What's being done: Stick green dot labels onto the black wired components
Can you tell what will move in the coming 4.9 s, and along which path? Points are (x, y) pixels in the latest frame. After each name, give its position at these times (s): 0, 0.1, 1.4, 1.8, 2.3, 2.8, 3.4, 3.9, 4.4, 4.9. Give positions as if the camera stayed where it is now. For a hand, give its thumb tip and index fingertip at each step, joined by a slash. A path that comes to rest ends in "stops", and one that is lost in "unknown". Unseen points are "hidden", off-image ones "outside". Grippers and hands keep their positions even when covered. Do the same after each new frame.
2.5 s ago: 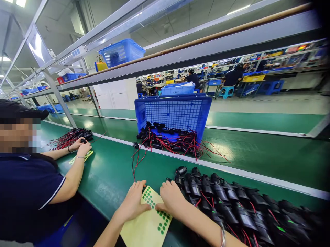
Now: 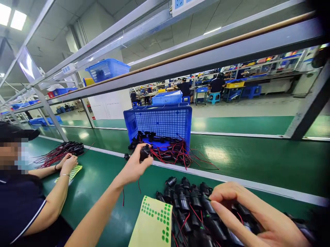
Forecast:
black wired component: (145, 153) (150, 165) (177, 223) (176, 225) (175, 222) (176, 218) (177, 223) stops
left hand: (152, 157)/(149, 149) (157, 168)/(155, 162) (182, 224)/(180, 217) (183, 227)/(179, 218) (187, 239)/(175, 201) (176, 229)/(183, 207) (175, 226)/(187, 218) (177, 227)/(186, 214) (177, 229)/(185, 215) (176, 229)/(188, 221)
right hand: (212, 202)/(217, 209) (213, 204)/(217, 212) (192, 228)/(195, 246) (190, 233)/(189, 245) (186, 235)/(167, 210) (181, 223)/(175, 208) (182, 227)/(172, 208) stops

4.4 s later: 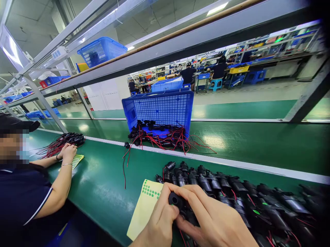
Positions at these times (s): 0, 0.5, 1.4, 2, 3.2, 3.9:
yellow sheet of green dot labels: (144, 209) (144, 209) (144, 209) (144, 209) (144, 209) (152, 216)
black wired component: (176, 201) (177, 201) (176, 200) (177, 202) (243, 169) (199, 186)
left hand: (176, 205)/(183, 193) (175, 205)/(187, 198) (179, 209)/(177, 190) (175, 209)/(177, 191) outside (149, 203)/(148, 179)
right hand: (183, 203)/(170, 188) (183, 202)/(172, 187) (188, 203)/(176, 194) (181, 205)/(178, 197) (234, 183)/(226, 151) (198, 194)/(190, 179)

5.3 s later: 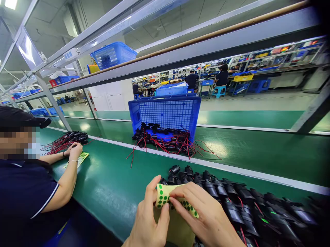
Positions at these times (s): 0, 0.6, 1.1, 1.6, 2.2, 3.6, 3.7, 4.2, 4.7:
yellow sheet of green dot labels: (177, 213) (157, 207) stops
black wired component: hidden hidden hidden (161, 129) (195, 200) (190, 210) (192, 216) (191, 216) (186, 207)
green dot label: hidden hidden hidden (210, 158) (194, 170) (186, 187) (187, 191) (198, 183) hidden
left hand: (165, 203)/(158, 176) (147, 176)/(147, 173) (161, 135)/(159, 131) (161, 132)/(164, 126) (182, 196)/(192, 188) (198, 221)/(196, 201) (198, 225)/(200, 207) (209, 243)/(197, 208) (196, 222)/(190, 200)
right hand: (174, 195)/(172, 200) (191, 183)/(191, 188) unknown

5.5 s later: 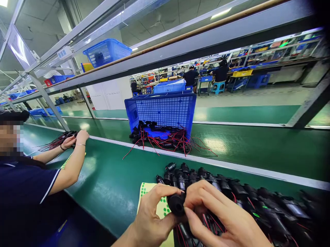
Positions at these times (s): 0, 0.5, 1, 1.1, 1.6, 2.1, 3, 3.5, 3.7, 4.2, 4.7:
black wired component: (177, 204) (177, 207) (172, 197) (172, 197) (169, 197) (170, 199) (172, 196) (174, 196) (175, 194) (175, 195) (173, 199)
green dot label: hidden (181, 212) (172, 200) (172, 201) hidden hidden hidden hidden hidden hidden (176, 204)
left hand: (185, 216)/(181, 196) (183, 216)/(182, 195) (172, 209)/(178, 185) (170, 205)/(178, 185) (169, 206)/(179, 196) (171, 203)/(181, 198) (176, 209)/(183, 197) (174, 201)/(183, 196) (174, 203)/(182, 193) (174, 202)/(182, 196) (175, 210)/(177, 190)
right hand: (191, 204)/(193, 219) (181, 199)/(181, 198) (176, 203)/(162, 186) (174, 200)/(163, 185) (176, 202)/(166, 192) (179, 204)/(165, 196) (181, 203)/(170, 193) (181, 199)/(169, 190) (180, 196)/(168, 186) (181, 199)/(168, 191) (183, 202)/(165, 192)

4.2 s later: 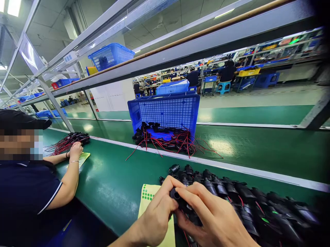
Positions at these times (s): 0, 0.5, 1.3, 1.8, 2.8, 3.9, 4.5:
yellow sheet of green dot labels: (151, 209) (151, 209) (151, 209) (151, 209) (151, 209) (157, 228) (168, 241)
black wired component: (179, 197) (177, 201) (175, 200) (180, 208) (252, 219) hidden hidden
green dot label: hidden (180, 205) (180, 206) (199, 207) (271, 211) hidden hidden
left hand: (178, 204)/(186, 197) (179, 212)/(181, 191) (175, 207)/(174, 188) (179, 216)/(182, 199) unknown
right hand: (185, 201)/(172, 192) (188, 204)/(169, 194) (183, 204)/(168, 189) (189, 201)/(188, 208) (260, 230)/(245, 201) (247, 214)/(244, 213) (191, 219)/(182, 220)

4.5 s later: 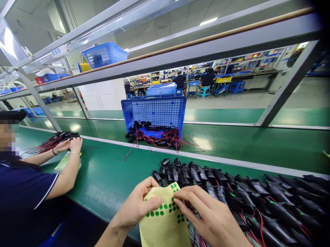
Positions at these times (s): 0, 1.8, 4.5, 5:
yellow sheet of green dot labels: (164, 220) (165, 197) stops
black wired component: hidden hidden (176, 190) (175, 177)
left hand: (166, 200)/(157, 195) (168, 132)/(167, 129) (184, 197)/(179, 184) (171, 186)/(176, 170)

